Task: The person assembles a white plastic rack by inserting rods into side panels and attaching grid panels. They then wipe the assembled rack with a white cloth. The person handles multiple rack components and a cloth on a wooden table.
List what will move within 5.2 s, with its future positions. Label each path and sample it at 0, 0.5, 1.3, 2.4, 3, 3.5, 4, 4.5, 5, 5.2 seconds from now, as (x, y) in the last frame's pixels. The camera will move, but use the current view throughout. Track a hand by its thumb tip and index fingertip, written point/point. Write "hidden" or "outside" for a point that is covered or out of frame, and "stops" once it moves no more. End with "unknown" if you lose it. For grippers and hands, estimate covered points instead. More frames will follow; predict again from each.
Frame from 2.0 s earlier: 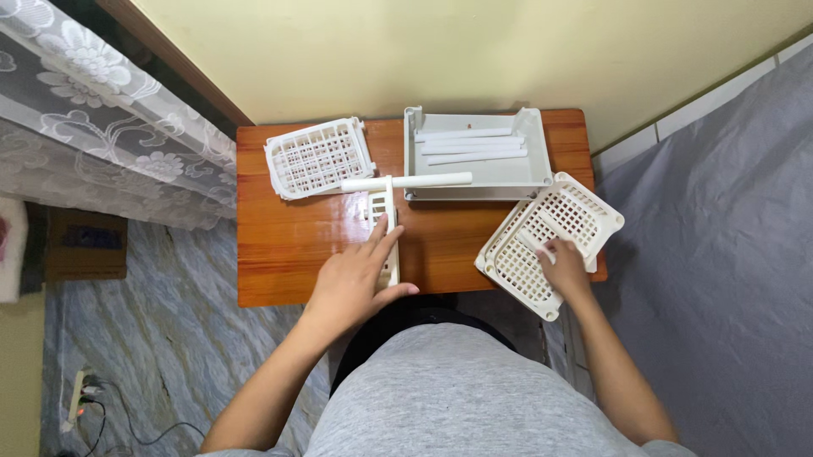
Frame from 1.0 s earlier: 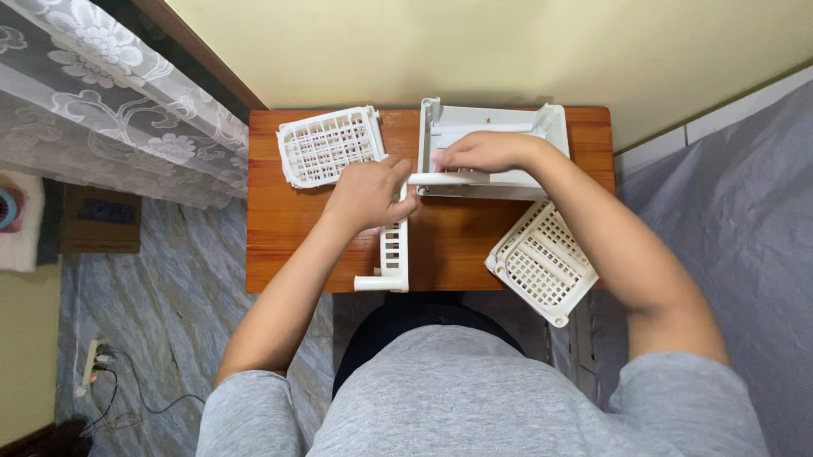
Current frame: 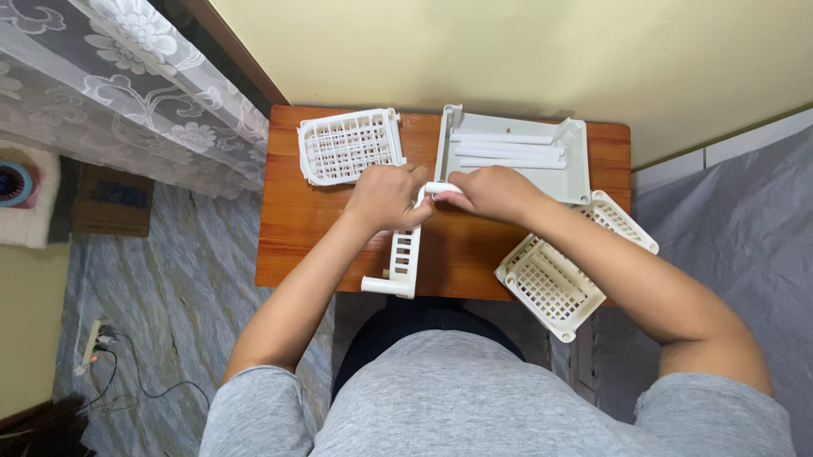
cream plastic rod: (460, 190) (463, 188) (458, 183) (460, 183) (461, 187) (465, 185) (464, 185) (464, 185) (541, 177) (582, 212)
right hand: (442, 201)/(461, 194) (442, 166)/(455, 201) (435, 196)/(458, 187) (437, 196)/(458, 187) (437, 176)/(465, 209) (443, 198)/(470, 191) (455, 169)/(466, 204) (456, 196)/(477, 189) (534, 189)/(544, 176) (576, 219)/(582, 211)

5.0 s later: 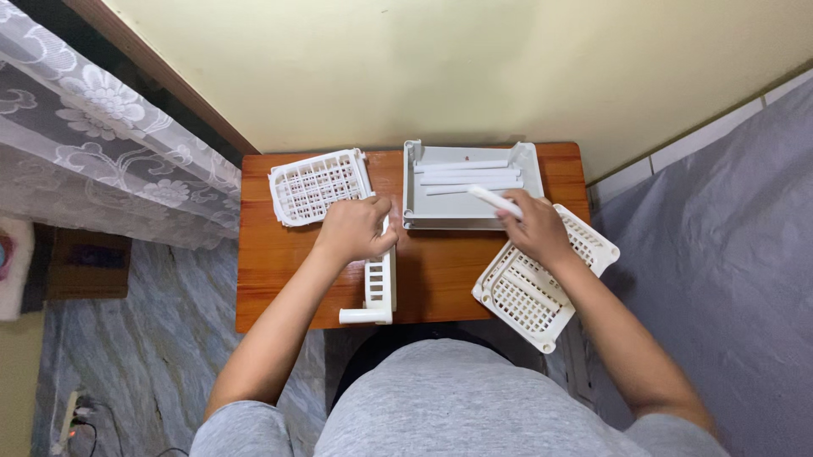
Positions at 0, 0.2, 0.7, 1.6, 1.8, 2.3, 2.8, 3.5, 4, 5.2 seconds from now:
cream perforated basket: (379, 269) (380, 268) (382, 265) (384, 270) (383, 273) (379, 275) (378, 275) (374, 272) (361, 274) (429, 242)
cream plastic rod: (498, 202) (542, 229) (543, 273) hidden hidden hidden hidden hidden hidden hidden
stack of cream baskets: (544, 279) (544, 279) (544, 279) (546, 280) (547, 279) (557, 280) (558, 279) (557, 277) (556, 277) (572, 273)
left hand: (391, 227)/(381, 214) (393, 228)/(381, 214) (395, 227)/(388, 206) (378, 235)/(307, 190) (376, 251)/(313, 213) (388, 270)/(351, 236) (404, 274)/(382, 249) (387, 271)/(367, 241) (352, 267)/(334, 243) (349, 264)/(356, 237)
right hand: (497, 213)/(504, 199) (541, 235)/(545, 227) (537, 278)/(545, 271) (573, 290)/(569, 285) (564, 299)/(563, 284) (573, 301)/(578, 285) (580, 296)/(582, 285) (571, 283)/(608, 284) (578, 283)/(611, 288) (534, 252)/(530, 235)

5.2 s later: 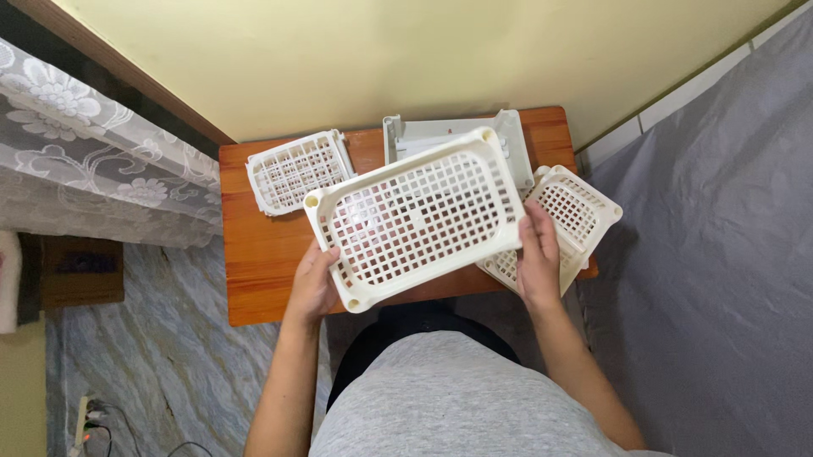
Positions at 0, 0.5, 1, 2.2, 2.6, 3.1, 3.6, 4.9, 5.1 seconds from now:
cream perforated basket: (417, 220) (484, 200) (570, 238) (559, 247) (562, 248) (562, 248) (562, 248) (546, 227) (545, 229)
stack of cream baskets: (559, 231) (559, 231) (559, 231) (559, 231) (559, 231) (555, 243) (554, 244) (536, 228) (541, 230)
grey trays holding white rods: (455, 142) (455, 142) (455, 142) (455, 142) (455, 142) (463, 162) (457, 165) (429, 169) (429, 169)
left hand: (337, 249)/(343, 222) (405, 260)/(413, 235) (506, 236)/(504, 212) (481, 218)/(478, 223) (404, 210)/(378, 218) (401, 194)/(385, 192) (399, 198)/(401, 199) (459, 224)/(449, 234) (507, 219)/(512, 229)
right hand: (526, 220)/(521, 203) (529, 222)/(535, 199) (612, 244)/(602, 236) (593, 246)/(589, 241) (635, 262)/(603, 259) (582, 257)/(566, 259) (580, 247)/(563, 248) (574, 225)/(560, 231) (583, 223)/(561, 231)

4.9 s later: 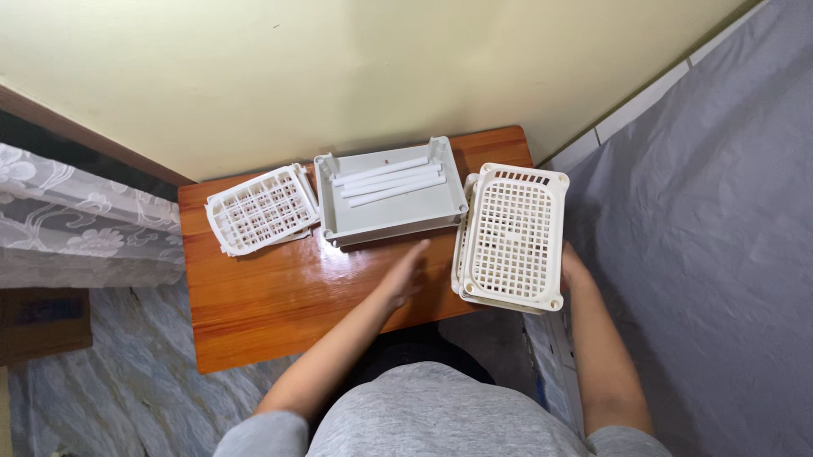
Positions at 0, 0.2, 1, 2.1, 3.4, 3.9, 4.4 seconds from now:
cream perforated basket: (514, 236) (512, 240) (510, 235) (513, 211) (526, 194) stops
stack of cream baskets: (500, 242) (500, 247) (496, 244) (496, 225) (523, 199) stops
left hand: (425, 243)/(419, 250) (473, 234)/(480, 242) (491, 237)/(490, 241) (494, 220)/(491, 226) (338, 214)/(320, 204) (327, 219)/(323, 201) (328, 219)/(324, 204)
right hand: (542, 233)/(529, 239) (550, 231)/(530, 239) (553, 221)/(520, 226) (544, 188)/(519, 199) (446, 191)/(462, 178) (459, 192)/(456, 176) (455, 188)/(456, 174)

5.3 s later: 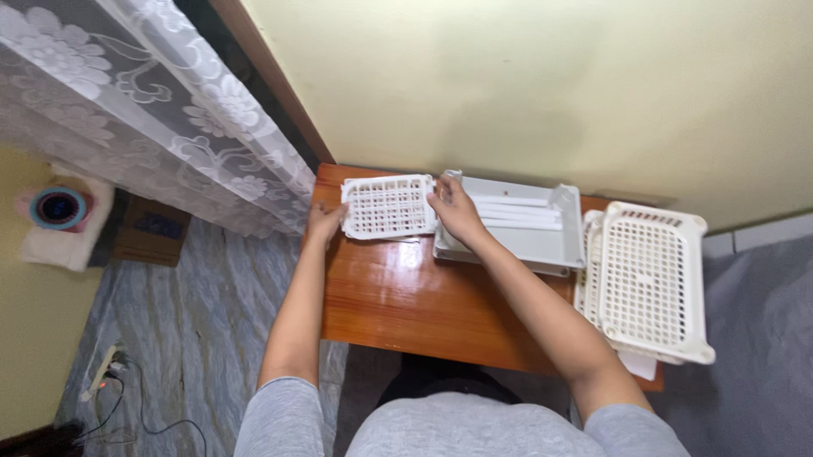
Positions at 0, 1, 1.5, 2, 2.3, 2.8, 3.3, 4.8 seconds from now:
stack of white grid panels: (389, 207) (383, 202) (383, 200) (380, 208) (367, 224) (383, 303) (449, 315) (460, 318)
white wide-grid panel: (389, 206) (384, 194) (384, 193) (380, 200) (367, 218) (383, 297) (449, 310) (461, 315)
left hand: (350, 200)/(324, 197) (356, 212)/(355, 215) (354, 204)/(356, 212) (352, 217)/(335, 205) (336, 239)/(316, 226) (353, 321)/(336, 302) (418, 330)/(398, 301) (431, 335)/(411, 304)
right hand: (429, 197)/(443, 178) (402, 184)/(423, 179) (405, 201)/(421, 190) (410, 215)/(429, 201) (400, 234)/(420, 210) (421, 308)/(429, 283) (480, 326)/(491, 313) (490, 325)/(500, 315)

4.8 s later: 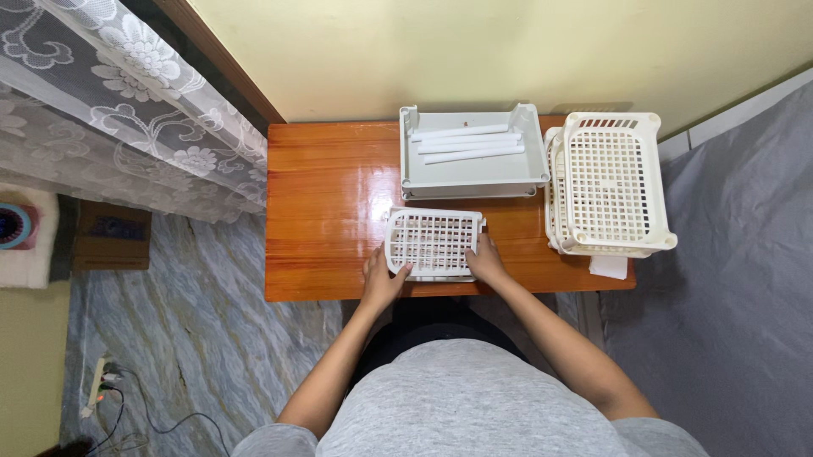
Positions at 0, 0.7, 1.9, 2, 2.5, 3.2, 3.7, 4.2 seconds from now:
stack of white grid panels: (434, 245) (420, 238) stops
white wide-grid panel: (434, 242) (429, 233) (421, 230) (417, 233) (395, 222) (402, 223) (407, 224) (417, 227)
white cloth: (608, 265) (608, 265) (608, 265) (608, 265) (608, 265) (589, 251) (547, 262) (417, 179)
left hand: (409, 267)/(384, 242) (385, 244)/(390, 240) (365, 207)/(383, 215) (358, 208)/(377, 218) (337, 215)/(359, 219) (346, 216)/(362, 218) (346, 215)/(370, 217) (359, 220)/(380, 229)
right hand: (465, 246)/(473, 235) (481, 245)/(475, 244) (480, 215)/(471, 206) (475, 217)/(467, 209) (556, 252)/(571, 255) (571, 252)/(591, 251) (537, 271)/(549, 271) (444, 213)/(435, 191)

